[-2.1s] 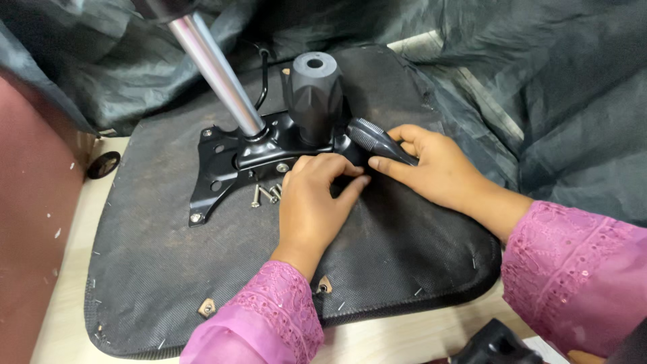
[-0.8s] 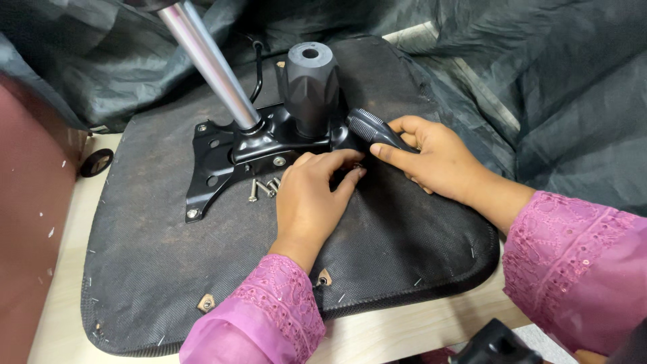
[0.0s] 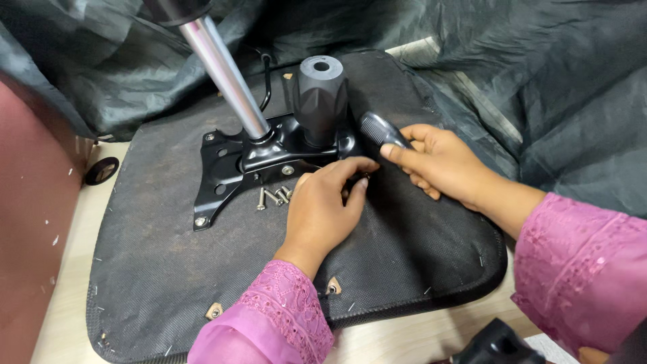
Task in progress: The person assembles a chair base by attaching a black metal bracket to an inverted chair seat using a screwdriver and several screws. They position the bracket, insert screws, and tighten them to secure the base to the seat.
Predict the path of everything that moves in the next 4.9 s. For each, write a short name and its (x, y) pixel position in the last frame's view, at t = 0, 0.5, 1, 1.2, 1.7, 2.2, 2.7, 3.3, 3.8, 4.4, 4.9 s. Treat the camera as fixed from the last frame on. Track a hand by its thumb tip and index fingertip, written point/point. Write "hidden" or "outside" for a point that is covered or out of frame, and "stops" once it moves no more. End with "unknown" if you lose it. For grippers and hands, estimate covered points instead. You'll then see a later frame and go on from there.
black-handled screwdriver: (396, 144) (403, 87) (369, 84) (376, 76) (378, 75) (380, 71) (387, 69) (375, 70) stops
left hand: (368, 183)/(372, 169) (371, 184)/(377, 159) (370, 189)/(375, 168) (378, 192)/(370, 157) (373, 183)/(361, 156) (373, 184)/(366, 169) stops
right hand: (387, 150)/(389, 149) (399, 79)/(405, 51) (362, 101)/(374, 15) (378, 101)/(394, 12) (379, 98)/(397, 10) (366, 103)/(385, 59) (364, 105)/(375, 53) (357, 110)/(365, 89) (348, 106)/(356, 67) (353, 100)/(351, 57) (357, 99)/(357, 61)

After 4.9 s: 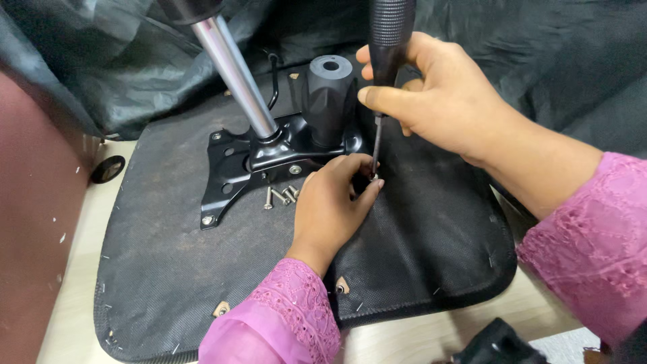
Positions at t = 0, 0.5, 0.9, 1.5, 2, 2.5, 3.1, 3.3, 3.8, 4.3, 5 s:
black-handled screwdriver: (385, 71) (377, 70) (368, 72) (367, 71) (375, 71) (372, 72) (369, 76) (366, 75) (414, 106) (385, 141) (385, 144)
left hand: (381, 184)/(372, 170) (381, 185)/(373, 166) (380, 186)/(374, 168) (380, 186)/(373, 167) (379, 186)/(370, 170) (381, 186)/(373, 169) (382, 187)/(375, 168) (380, 187)/(375, 170) (378, 191)/(373, 166) (380, 191)/(363, 159) (379, 190)/(367, 149)
right hand: (367, 99)/(367, 62) (367, 94)/(362, 70) (359, 107)/(360, 73) (359, 107)/(369, 62) (365, 102)/(374, 61) (357, 109)/(373, 65) (358, 114)/(357, 87) (359, 108)/(355, 86) (400, 101)/(411, 80) (395, 188)/(378, 169) (397, 190)/(393, 183)

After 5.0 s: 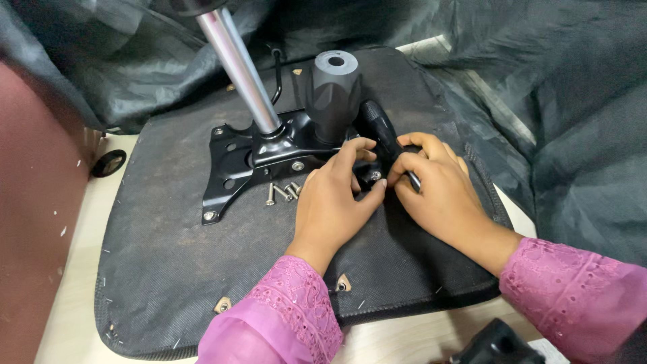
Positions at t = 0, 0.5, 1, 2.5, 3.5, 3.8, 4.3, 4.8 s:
right hand: (399, 187)/(395, 180) (402, 184)/(389, 166) (401, 182)/(392, 171) (400, 182)/(389, 171) (399, 184)/(390, 173) (399, 182)/(389, 171) (402, 184)/(381, 165) (399, 182)/(390, 172)

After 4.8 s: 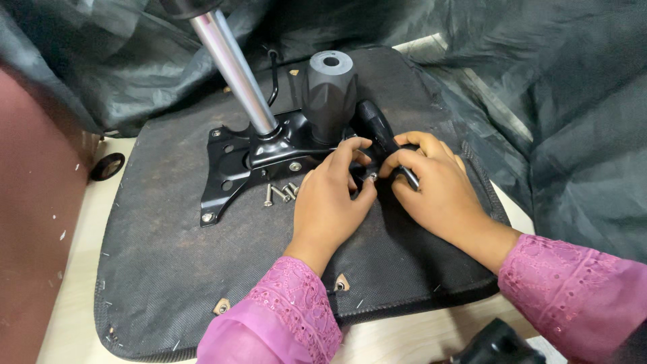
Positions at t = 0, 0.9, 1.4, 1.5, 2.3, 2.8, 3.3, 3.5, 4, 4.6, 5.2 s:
black-handled screwdriver: (383, 138) (384, 137) (384, 138) (384, 137) (384, 137) (384, 136) (383, 138) (383, 141) (378, 137) (378, 137) (372, 118)
left hand: (374, 183)/(367, 142) (373, 182)/(365, 139) (378, 182)/(363, 138) (381, 185)/(363, 138) (378, 181)/(364, 139) (374, 178)/(362, 138) (374, 177)/(362, 140) (376, 173)/(361, 139) (371, 166)/(358, 139) stops
right hand: (396, 181)/(387, 172) (398, 185)/(382, 171) (398, 185)/(382, 172) (397, 183)/(388, 173) (395, 184)/(379, 167) (397, 183)/(382, 174) (383, 186)/(382, 171) (382, 183)/(386, 168) (383, 185)/(381, 167) (378, 175)/(384, 166) (383, 181)/(371, 163)

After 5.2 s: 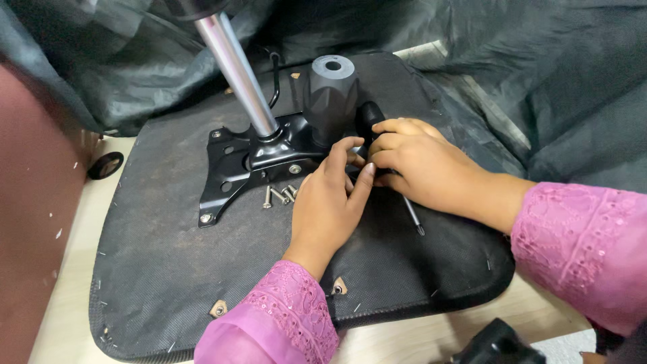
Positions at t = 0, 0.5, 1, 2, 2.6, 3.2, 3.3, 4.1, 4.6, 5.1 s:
black-handled screwdriver: (374, 121) (400, 160) (403, 117) (403, 117) (402, 113) (408, 147) (405, 150) (376, 108) (285, 114) (191, 100)
silver screw: (267, 197) (267, 197) (267, 197) (267, 197) (267, 197) hidden hidden hidden hidden (209, 189)
left hand: (371, 170)/(359, 144) (371, 169)/(359, 144) (374, 169)/(362, 143) (370, 172)/(359, 145) (366, 167)/(356, 142) (305, 208)/(293, 185) (293, 213)/(288, 196) (269, 222)/(270, 214) (237, 212)/(242, 206) (219, 199)/(216, 182)
right hand: (384, 184)/(372, 166) (384, 184)/(374, 169) (387, 182)/(376, 171) (378, 181)/(377, 170) (380, 182)/(381, 174) (408, 131)/(403, 129) (390, 121)/(394, 138) (386, 64)/(367, 89) (279, 106)/(310, 81) (219, 113)/outside

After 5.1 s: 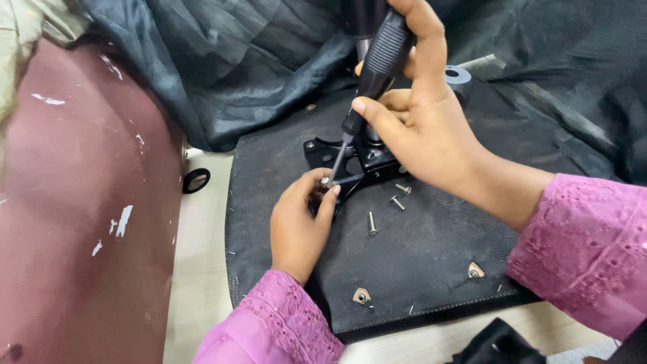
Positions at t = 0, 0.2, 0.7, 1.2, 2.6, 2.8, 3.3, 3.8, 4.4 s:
black-handled screwdriver: (368, 93) (338, 94) (324, 80) (314, 86) (328, 66) (328, 65) (324, 66) (318, 64) (314, 62)
silver screw: (326, 182) (317, 168) (310, 150) (314, 140) (318, 137) stops
left hand: (333, 192)/(329, 177) (327, 178)/(326, 163) (315, 154)/(315, 147) (317, 145)/(315, 140) (322, 142)/(318, 134) (324, 146)/(313, 132) (322, 144)/(319, 141) (320, 144)/(315, 136) (321, 141)/(317, 135)
right hand: (370, 107)/(412, 4) (338, 112)/outside (326, 95)/outside (312, 98)/(304, 15) (325, 73)/(349, 13) (324, 69)/(350, 17) (320, 68)/(340, 21) (315, 72)/(335, 13) (309, 71)/(323, 11)

